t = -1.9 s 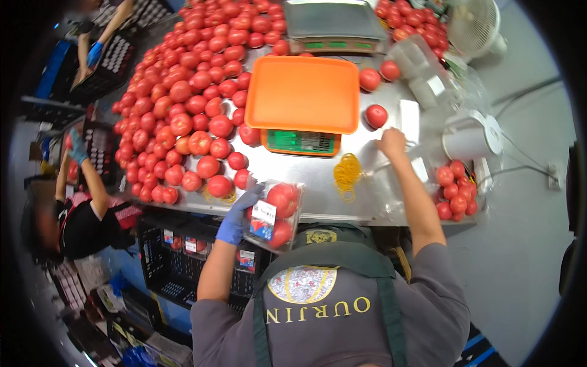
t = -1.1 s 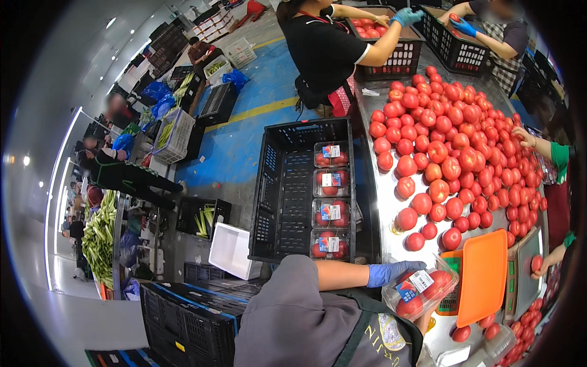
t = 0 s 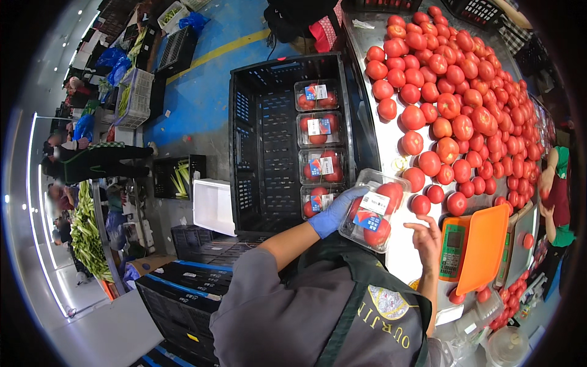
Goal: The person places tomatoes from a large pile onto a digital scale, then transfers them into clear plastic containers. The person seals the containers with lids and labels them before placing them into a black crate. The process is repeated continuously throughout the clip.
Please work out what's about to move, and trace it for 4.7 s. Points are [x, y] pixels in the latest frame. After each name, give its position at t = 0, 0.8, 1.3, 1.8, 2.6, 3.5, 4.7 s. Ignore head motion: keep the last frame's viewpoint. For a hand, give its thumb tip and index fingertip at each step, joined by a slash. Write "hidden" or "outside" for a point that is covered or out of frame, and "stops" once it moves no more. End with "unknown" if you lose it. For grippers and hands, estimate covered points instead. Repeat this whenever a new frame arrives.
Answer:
clear plastic tomato container: [374, 211] [271, 106] [276, 102] stops
red tomato: hidden hidden [416, 41] [431, 65] [484, 238] [483, 246] [483, 246]
red tomato: hidden hidden hidden hidden [469, 175] [477, 166] [491, 238]
white paper pad: hidden hidden hidden hidden hidden [479, 310] [446, 314]
left hand: [365, 189]/[375, 190] [267, 111]/[273, 112] [414, 63]/[413, 34] [430, 51]/[436, 58] [439, 198]/[434, 209] [478, 159]/[474, 164] [479, 242]/[502, 229]
right hand: [414, 236]/[412, 219] [403, 262]/[403, 258] [398, 261]/[400, 257] [399, 268]/[402, 265] [479, 240]/[497, 233] [447, 232]/[456, 226] [435, 316]/[436, 317]

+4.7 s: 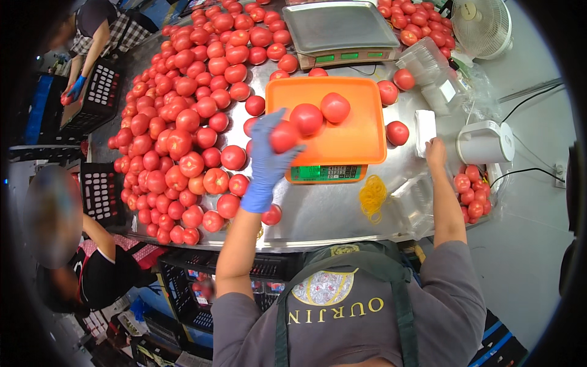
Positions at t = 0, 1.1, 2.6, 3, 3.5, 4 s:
clear plastic tomato container: [415, 202] [423, 197] [323, 218] [326, 224] stops
red tomato: [336, 107] [336, 107] [336, 107] [345, 96] [370, 185] [343, 236]
red tomato: [306, 119] [306, 119] [306, 119] [305, 118] [306, 169] [329, 243]
red tomato: [285, 137] [332, 142] stops
white paper pad: [426, 133] [446, 135] [332, 233] stops
left hand: [304, 146]/[284, 113] [398, 219]/[399, 213] [330, 247]/[333, 231] [299, 135]/[302, 96] [318, 183]/[300, 146] [331, 250]/[327, 223]
right hand: [428, 142]/[430, 140] [446, 148]/[445, 147] [339, 199]/[335, 196] [343, 105]/[337, 87] [377, 190]/[365, 167] [347, 247]/[343, 230]

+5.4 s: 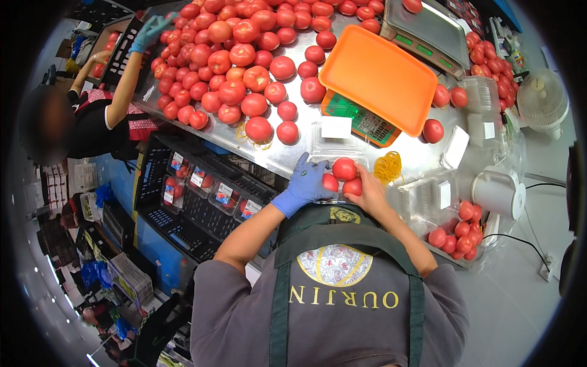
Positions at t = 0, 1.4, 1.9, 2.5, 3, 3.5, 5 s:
clear plastic tomato container: [339, 165] [338, 163] [336, 170] [323, 178] [318, 181] [315, 164] [340, 165]
red tomato: [353, 188] [354, 187] [345, 193] [335, 193] [341, 189] [337, 147] [351, 147]
red tomato: [328, 183] [326, 181] [320, 176] [307, 172] [297, 182] [310, 179] [330, 184]
red tomato: [345, 169] [346, 168] [344, 171] [332, 172] [326, 166] [309, 147] [325, 152]
left hand: [334, 196]/[327, 166] [284, 158]/[297, 158] [305, 186]/[302, 175] [295, 176]/[291, 176] [302, 167]/[301, 134] [290, 140]/[312, 143] [316, 142]/[329, 141]
right hand: [346, 196]/[357, 164] [377, 135]/[363, 135] [363, 162]/[361, 154] [346, 184]/[352, 178] [345, 185]/[351, 174] [333, 189]/[343, 181] [359, 192]/[366, 193]

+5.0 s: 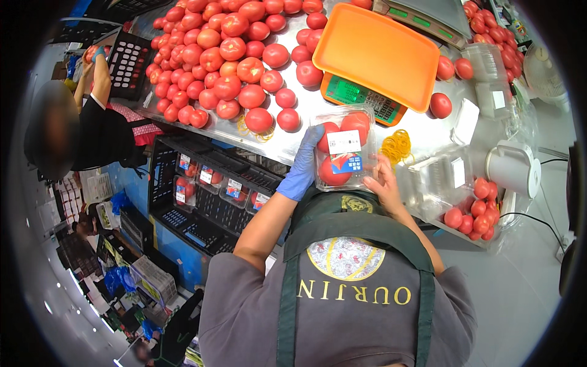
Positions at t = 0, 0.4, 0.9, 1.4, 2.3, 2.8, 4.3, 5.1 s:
clear plastic tomato container: [344, 149] [350, 169] [329, 153] [315, 150] [338, 143] [343, 145] [333, 146] [243, 176]
red tomato: [355, 128] [367, 151] [341, 133] [326, 129] [352, 152] [358, 153] [343, 127] [234, 161]
red tomato: [336, 170] [335, 187] [324, 174] [311, 170] [323, 144] [326, 151] [324, 178] [256, 180]
red tomato: [328, 137] [339, 152] [313, 143] [299, 140] [346, 132] [346, 134] [314, 139] hidden
left hand: [317, 127]/[331, 124] [336, 144]/[345, 132] [301, 131]/[318, 129] [287, 127]/[306, 125] [316, 151]/[309, 142] [313, 161]/[308, 153] [303, 127]/[314, 119] [224, 190]/[233, 170]
right hand: [368, 175]/[375, 176] [386, 133]/[382, 133] [362, 181]/[363, 174] [363, 156]/[364, 137] [366, 157]/[368, 153] [361, 158]/[369, 153] [388, 107]/[374, 98] [309, 154]/[300, 151]

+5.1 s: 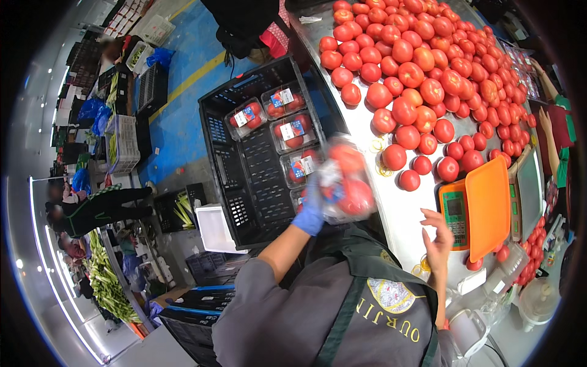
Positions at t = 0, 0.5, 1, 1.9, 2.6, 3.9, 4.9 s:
clear plastic tomato container: [344, 181] [254, 150] [259, 146] stops
red tomato: [447, 169] [447, 169] [447, 169] [445, 173] [489, 202] [493, 211] [493, 211]
white paper pad: hidden hidden [475, 286] [471, 278] [486, 297] hidden hidden
left hand: [311, 169]/[332, 162] [239, 156]/[250, 146] [249, 150]/[251, 149] [434, 176]/[453, 158] [480, 210]/[499, 186] [434, 171]/[455, 159] [446, 161]/[458, 160]
right hand: [422, 232]/[421, 226] [424, 238]/[422, 236] [437, 298]/[437, 301] [463, 279]/[462, 282] [467, 299]/[468, 299] [479, 251]/[484, 249] [480, 216]/[484, 215]

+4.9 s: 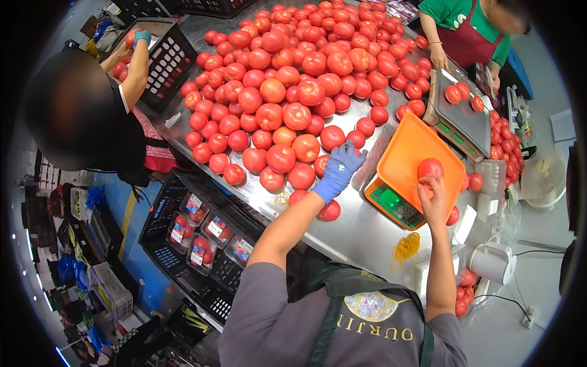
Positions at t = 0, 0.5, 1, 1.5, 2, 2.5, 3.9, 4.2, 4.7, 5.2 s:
clear plastic tomato container: [429, 278] hidden hidden hidden hidden hidden [431, 268] [432, 267] [435, 268] [443, 275]
red tomato: [314, 124] [314, 124] [323, 110] [330, 123] [417, 150] stops
white paper pad: hidden hidden hidden hidden hidden hidden [426, 276] [425, 275] [428, 273] [449, 282]
left hand: [356, 159]/[366, 149] [350, 192]/[361, 177] [331, 201]/[337, 184] [293, 162]/[283, 138] [212, 162]/[200, 151] [240, 124]/[233, 112] [387, 273]/[399, 265] [383, 271]/[393, 262] [382, 271]/[392, 262] [382, 267]/[390, 251]
right hand: [419, 186]/[421, 182] [390, 173]/[391, 168] [316, 130]/[309, 117] [328, 138]/[333, 114] [420, 169]/[426, 151] [398, 243]/[403, 231] [413, 284]/[416, 283] [413, 287]/[414, 284] [421, 288]/[424, 286] [430, 294]/[433, 294]

